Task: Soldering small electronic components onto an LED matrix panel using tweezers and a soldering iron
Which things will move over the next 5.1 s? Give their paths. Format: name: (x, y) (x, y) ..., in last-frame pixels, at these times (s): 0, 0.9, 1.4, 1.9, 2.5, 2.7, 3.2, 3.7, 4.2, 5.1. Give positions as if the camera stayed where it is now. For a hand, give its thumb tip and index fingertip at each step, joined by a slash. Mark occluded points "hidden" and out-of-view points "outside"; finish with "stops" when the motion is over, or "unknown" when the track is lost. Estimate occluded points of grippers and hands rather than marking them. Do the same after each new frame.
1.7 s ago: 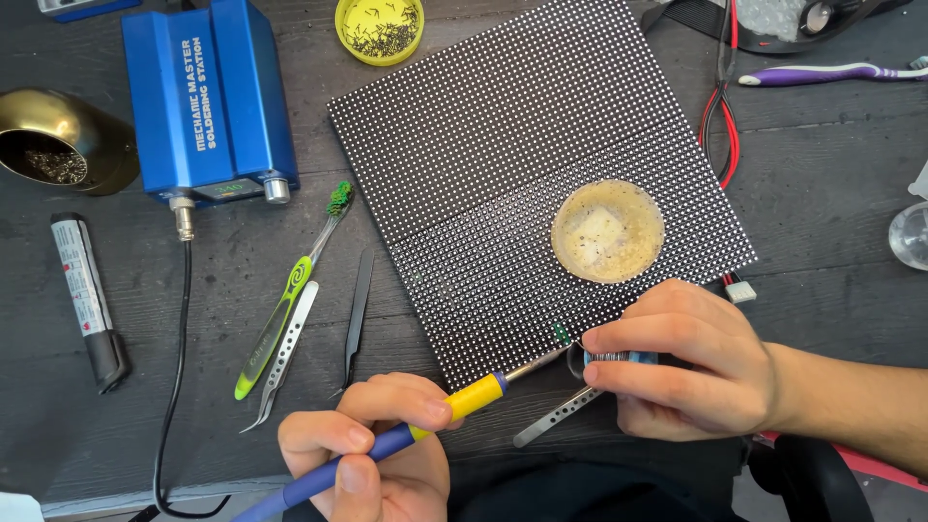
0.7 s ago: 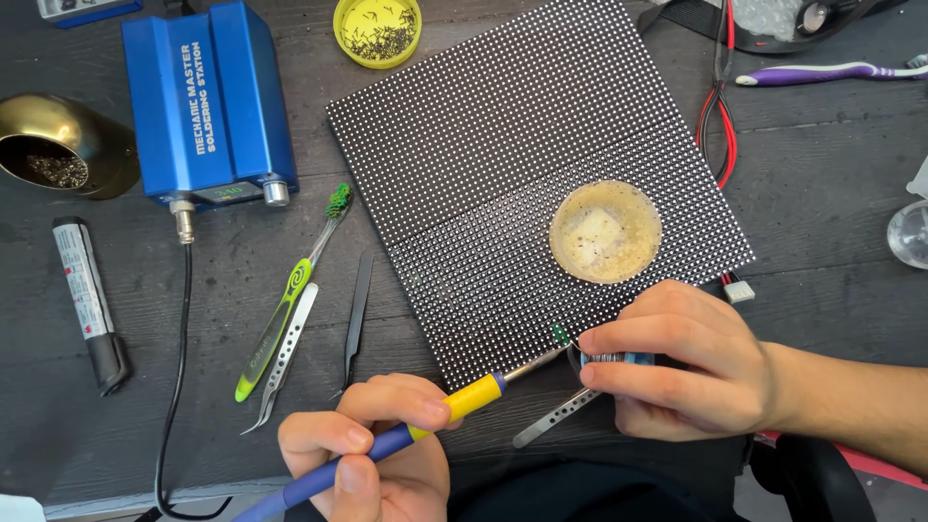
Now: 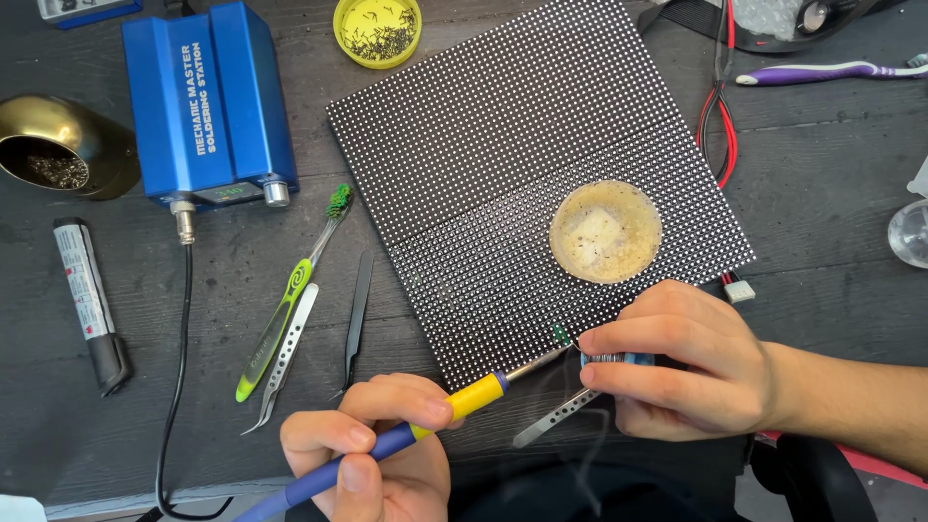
blue and yellow soldering iron: (434, 416) (434, 417) (434, 417) (435, 416) (434, 419) (433, 420) (450, 452) (457, 470) (460, 458) outside
blue spool of solder wire: (618, 358) (618, 359) (618, 358) (619, 358) (619, 358) (620, 358) (622, 355) (622, 385) (623, 387) (615, 385)
left hand: (352, 454)/(365, 439) (352, 454)/(365, 439) (351, 454)/(365, 441) (352, 454)/(365, 439) (351, 456)/(364, 441) (351, 459)/(364, 443) (374, 513)/(384, 487) outside/(387, 509) outside/(394, 496) outside
right hand: (615, 371)/(589, 369) (615, 372)/(589, 370) (617, 367)/(590, 370) (616, 371)/(590, 371) (616, 368)/(589, 371) (618, 376)/(591, 371) (621, 376)/(594, 374) (621, 406)/(592, 402) (625, 410)/(594, 399) (618, 405)/(592, 404)

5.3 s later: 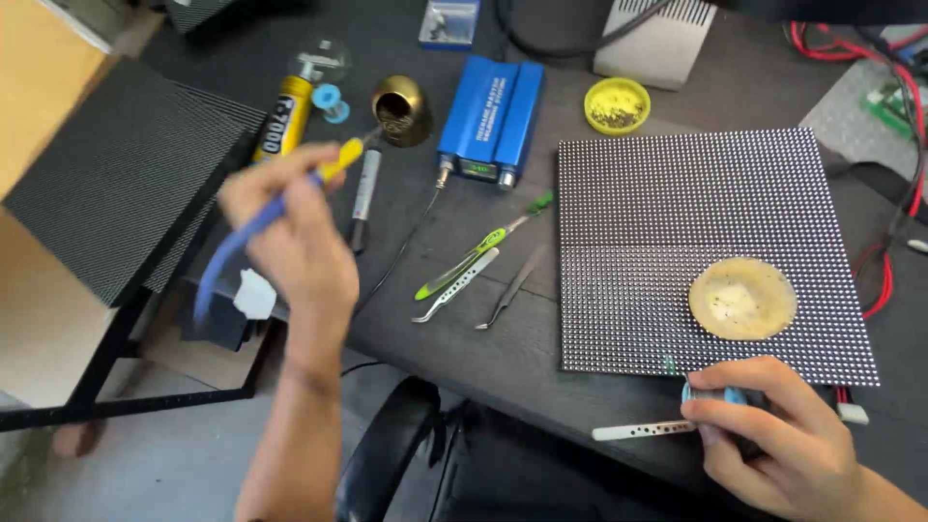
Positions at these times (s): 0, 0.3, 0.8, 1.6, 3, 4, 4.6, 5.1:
blue and yellow soldering iron: (316, 177) (342, 139) (361, 163) (571, 345) (583, 348) (600, 350) (610, 389) (615, 413)
blue spool of solder wire: (713, 397) (710, 404) (715, 403) (723, 403) (726, 408) outside (922, 323) (922, 323)
straight silver perforated tweezers: (651, 429) (651, 429) (651, 429) (651, 429) (651, 429) (651, 429) (651, 429) (692, 442)
left hand: (299, 177)/(318, 159) (342, 127)/(362, 126) (355, 164)/(387, 177) (516, 328)/(533, 324) (522, 326)/(544, 327) (559, 356)/(559, 349) (592, 437)/(582, 390) (593, 448)/(626, 425)
right hand: (709, 418)/(693, 409) (710, 428)/(692, 420) (714, 426)/(697, 416) (727, 409)/(699, 388) (732, 406)/(702, 393) outside (773, 440)/(756, 397) (731, 435)/(717, 405)

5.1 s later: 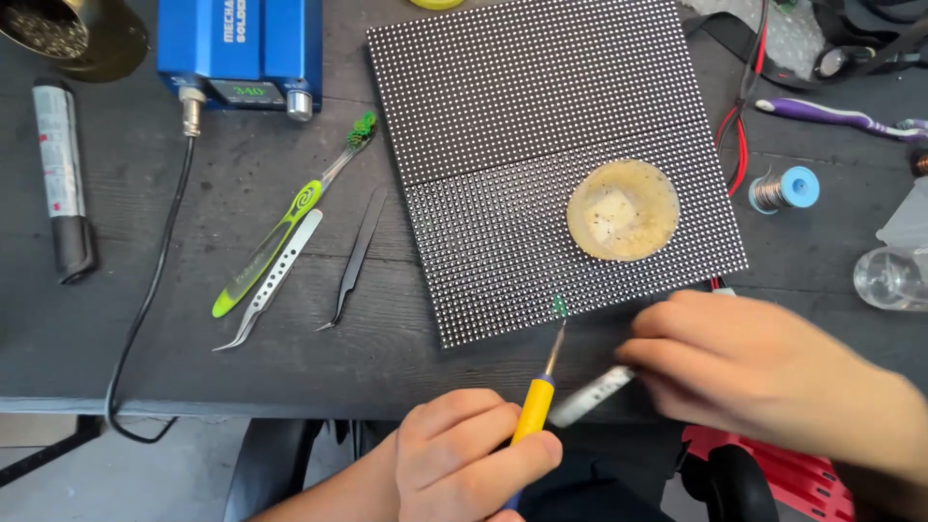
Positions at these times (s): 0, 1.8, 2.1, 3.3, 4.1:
blue and yellow soldering iron: (525, 442) (557, 422) stops
straight silver perforated tweezers: (602, 389) (651, 317) stops
left hand: outside/(541, 444) (554, 461)/(575, 438) (560, 461)/(573, 441) (558, 459)/(571, 428) (574, 460)/(574, 435)
right hand: (644, 382)/(625, 352) (606, 322)/(593, 307) (604, 323)/(589, 306) (597, 316)/(589, 303) (597, 314)/(586, 303)

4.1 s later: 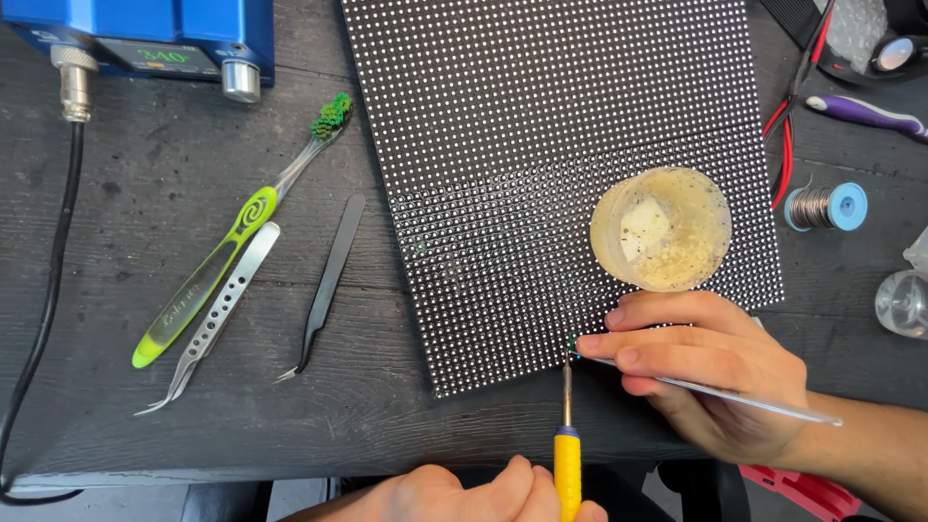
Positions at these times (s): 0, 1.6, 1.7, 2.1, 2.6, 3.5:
left hand: (582, 515)/(587, 495) (583, 516)/(588, 503) (578, 512)/(580, 490) (585, 513)/(569, 481) (573, 516)/(589, 504) (568, 510)/(587, 504)

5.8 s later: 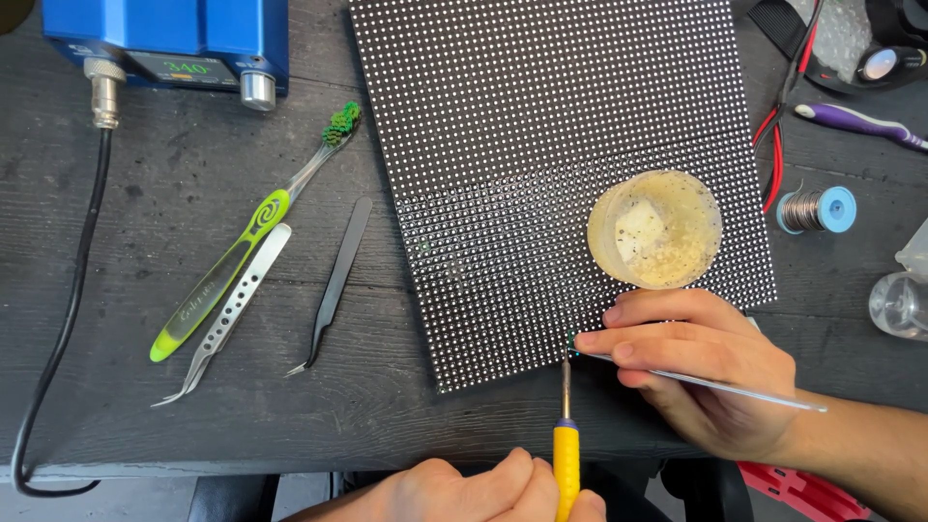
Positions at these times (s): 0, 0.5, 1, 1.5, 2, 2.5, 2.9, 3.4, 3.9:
blue and yellow soldering iron: (566, 464) (566, 466) (564, 467) (565, 468) (564, 468) (563, 468) (561, 476) (543, 491) hidden
straight silver perforated tweezers: (699, 381) (699, 381) (699, 382) (698, 383) (697, 382) (697, 383) (700, 383) (758, 402) outside
left hand: (565, 495)/(589, 493) (568, 491)/(587, 490) (565, 494)/(586, 494) (564, 492)/(585, 496) (565, 496)/(585, 499) (562, 491)/(589, 500) (556, 491)/(588, 496) outside/(560, 482) outside
right hand: (636, 371)/(619, 354) (636, 374)/(619, 357) (636, 374)/(619, 357) (635, 374)/(620, 358) (634, 373)/(620, 357) (633, 375)/(617, 358) (636, 374)/(622, 359) (695, 407)/(675, 371) outside/(884, 239)

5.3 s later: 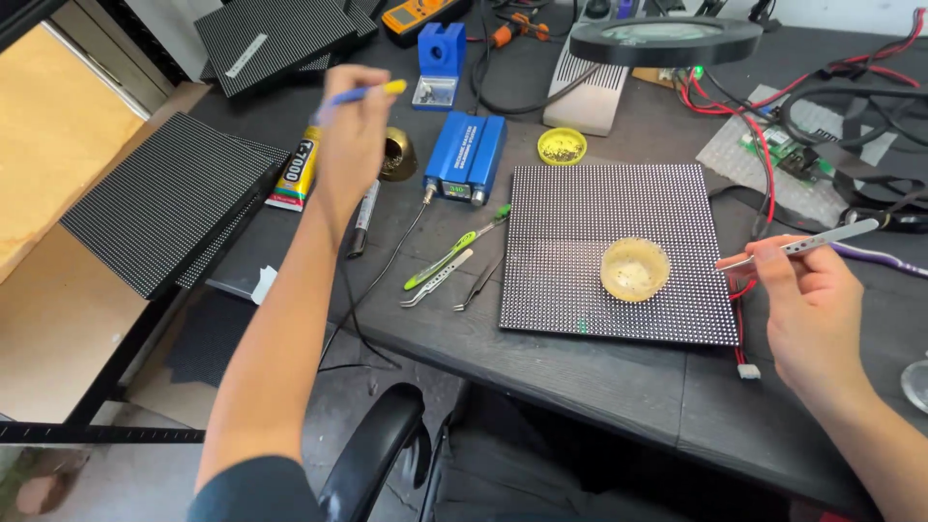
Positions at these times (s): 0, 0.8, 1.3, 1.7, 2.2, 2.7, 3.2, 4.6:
blue and yellow soldering iron: (370, 93) (440, 58) (486, 60) (561, 63) hidden hidden hidden hidden
straight silver perforated tweezers: (798, 246) (766, 246) (782, 285) outside hidden hidden hidden hidden
small spool of copper wire: outside outside outside outside outside (921, 280) (825, 248) (609, 293)
left hand: (376, 86)/(384, 82) (437, 74)/(439, 48) (501, 63)/(503, 54) (736, 271)/(735, 250) outside outside (851, 267)/(899, 231) (586, 284)/(585, 247)
right hand: (767, 245)/(757, 251) (762, 275)/(776, 264) (784, 304)/(793, 299) (927, 219)/(927, 230) (798, 257)/(806, 252) (801, 255)/(810, 252) (827, 250)/(814, 224) (608, 300)/(611, 278)

